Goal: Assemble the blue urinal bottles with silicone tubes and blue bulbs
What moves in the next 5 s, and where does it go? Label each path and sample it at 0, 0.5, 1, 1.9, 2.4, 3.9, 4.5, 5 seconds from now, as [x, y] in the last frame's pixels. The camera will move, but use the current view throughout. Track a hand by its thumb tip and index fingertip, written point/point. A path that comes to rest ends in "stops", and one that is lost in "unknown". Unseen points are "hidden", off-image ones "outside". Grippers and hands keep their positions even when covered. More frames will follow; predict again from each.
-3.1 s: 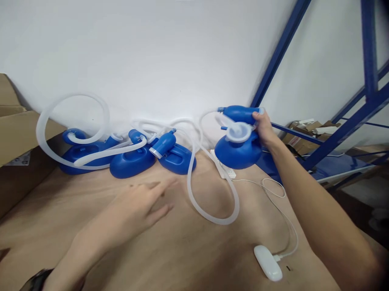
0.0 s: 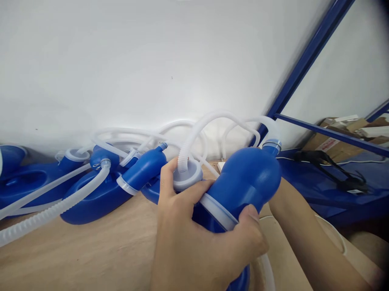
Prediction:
blue urinal bottle: [228, 255] outside hidden hidden hidden hidden hidden hidden
blue bulb with handle: [246, 183] [211, 224] hidden outside outside outside hidden outside
long translucent silicone tube: [219, 116] [250, 85] hidden hidden hidden hidden hidden hidden
translucent round lid with strap: hidden hidden hidden outside [49, 289] [44, 264] hidden outside
white plastic rim ring: [218, 213] [163, 288] hidden outside outside outside hidden outside
white plastic rim ring: [188, 174] [121, 217] hidden hidden hidden hidden hidden outside

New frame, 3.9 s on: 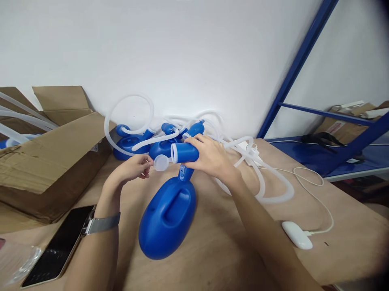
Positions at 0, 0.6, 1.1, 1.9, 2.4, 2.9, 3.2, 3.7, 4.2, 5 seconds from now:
blue bulb with handle: [187, 152] [189, 147] [197, 143] [184, 151] [196, 146] [187, 152] [188, 152] [176, 150] [162, 141] [162, 141]
long translucent silicone tube: [270, 200] [270, 200] [270, 200] [270, 200] [270, 200] [270, 200] [270, 200] [270, 200] [280, 201] [279, 195]
translucent round lid with strap: [161, 163] [156, 173] [136, 185] [150, 191] stops
white plastic rim ring: [174, 153] [174, 144] [184, 142] [169, 152] [153, 157] [164, 171] [169, 178] [176, 167] stops
left hand: [159, 161]/[152, 166] [173, 153]/[175, 159] [155, 175]/[158, 170] [180, 157]/[167, 163] [163, 165]/[149, 170] unknown
right hand: [186, 161]/[184, 144] [175, 159]/[180, 136] [191, 153]/[192, 133] [184, 158]/[178, 141] [195, 154]/[189, 138] [186, 161]/[181, 142] [187, 159]/[183, 141] [176, 163]/[175, 141] [190, 135]/[182, 147] [189, 136]/[186, 142]

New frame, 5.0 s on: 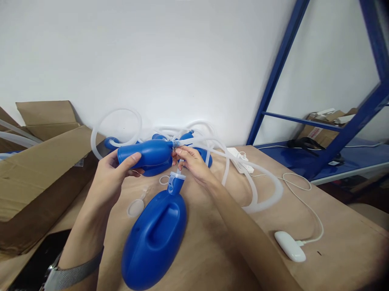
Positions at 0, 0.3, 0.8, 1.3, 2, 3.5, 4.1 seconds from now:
blue bulb with handle: [147, 154] [149, 154] [153, 156] [163, 160] [180, 173] [190, 174] [186, 166]
long translucent silicone tube: [263, 205] [261, 203] [265, 205] [261, 196] [266, 212] [251, 183] [220, 199]
left hand: [142, 152]/[137, 155] [149, 157]/[139, 154] [148, 152]/[143, 157] [164, 172]/[152, 156] [170, 162]/[172, 176] [177, 169]/[178, 186] [173, 179]/[174, 161]
right hand: [174, 148]/[172, 154] [178, 147]/[177, 153] [177, 147]/[176, 151] [208, 129]/[198, 133] [235, 122]/[222, 127] [237, 122]/[238, 127] [231, 125]/[235, 131]

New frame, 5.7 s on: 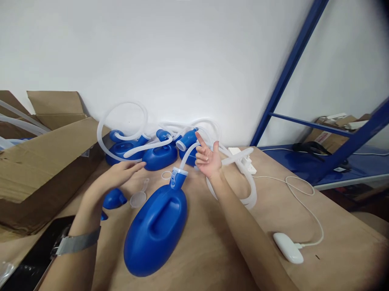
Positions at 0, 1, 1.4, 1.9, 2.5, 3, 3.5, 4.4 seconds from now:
blue urinal bottle: [156, 229] [165, 228] [165, 228] [165, 227] [166, 225] [163, 230] [141, 229] [140, 228]
white plastic rim ring: [180, 171] hidden hidden hidden hidden [190, 174] [172, 178] [170, 177]
left hand: [147, 161]/[142, 169] [177, 172]/[175, 179] [178, 174]/[175, 183] [174, 160]/[174, 173] [184, 187]/[178, 169] [186, 200]/[183, 174] [163, 208]/[169, 180] [164, 205]/[170, 182]
right hand: [216, 135]/[196, 138] [173, 191]/[170, 170] [173, 191]/[171, 171] [174, 173]/[170, 171] [175, 159]/[176, 166] [195, 158]/[195, 162] [182, 174]/[179, 168] [163, 189]/[179, 181]

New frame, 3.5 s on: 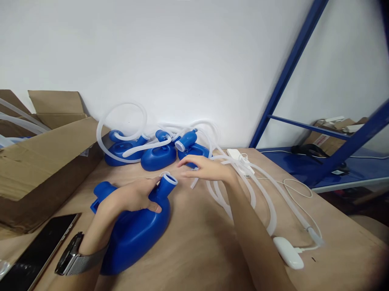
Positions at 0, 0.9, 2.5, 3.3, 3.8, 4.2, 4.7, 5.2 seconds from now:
blue urinal bottle: [137, 229] [136, 227] [155, 234] [194, 216] [194, 217] [188, 204] stops
white plastic rim ring: [164, 175] [164, 175] [164, 175] [164, 175] [155, 179] [155, 174] [154, 175] [153, 177]
white plastic rim ring: [170, 179] [168, 177] [185, 191] hidden hidden hidden hidden hidden
left hand: [160, 208]/[167, 180] [161, 205]/[168, 183] [175, 190]/[162, 165] [157, 177]/[158, 171] [163, 177]/[158, 180] [165, 173]/[164, 173] [170, 176]/[169, 179] [159, 160]/[173, 164]
right hand: [180, 174]/[177, 168] [160, 189]/[176, 181] [175, 165]/[177, 173] [168, 190]/[171, 158] [166, 195]/[165, 163] [160, 195]/[165, 185] [159, 194]/[161, 183] [160, 195]/[165, 188]

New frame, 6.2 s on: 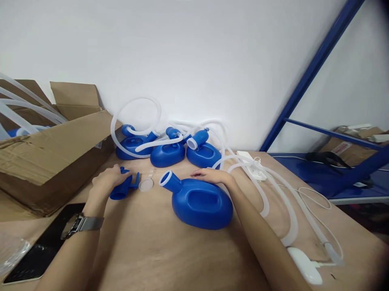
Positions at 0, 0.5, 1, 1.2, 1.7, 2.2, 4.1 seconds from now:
blue bulb with handle: [122, 185] [121, 175] [141, 154] [155, 151] [179, 155] [187, 164] [144, 176]
white plastic rim ring: hidden hidden [203, 170] [201, 158] [205, 154] [208, 156] hidden
left hand: [137, 168]/[129, 168] [133, 158]/[118, 155] [144, 150]/[122, 148] [156, 154]/[134, 149] [181, 167]/[168, 147] [186, 178]/[182, 150] [151, 176]/[144, 172]
right hand: [192, 177]/[188, 175] [202, 182]/[197, 184] [198, 166]/[195, 168] [199, 150]/[196, 149] [208, 142]/[192, 138] [209, 146]/[192, 145] [179, 180]/[176, 175]

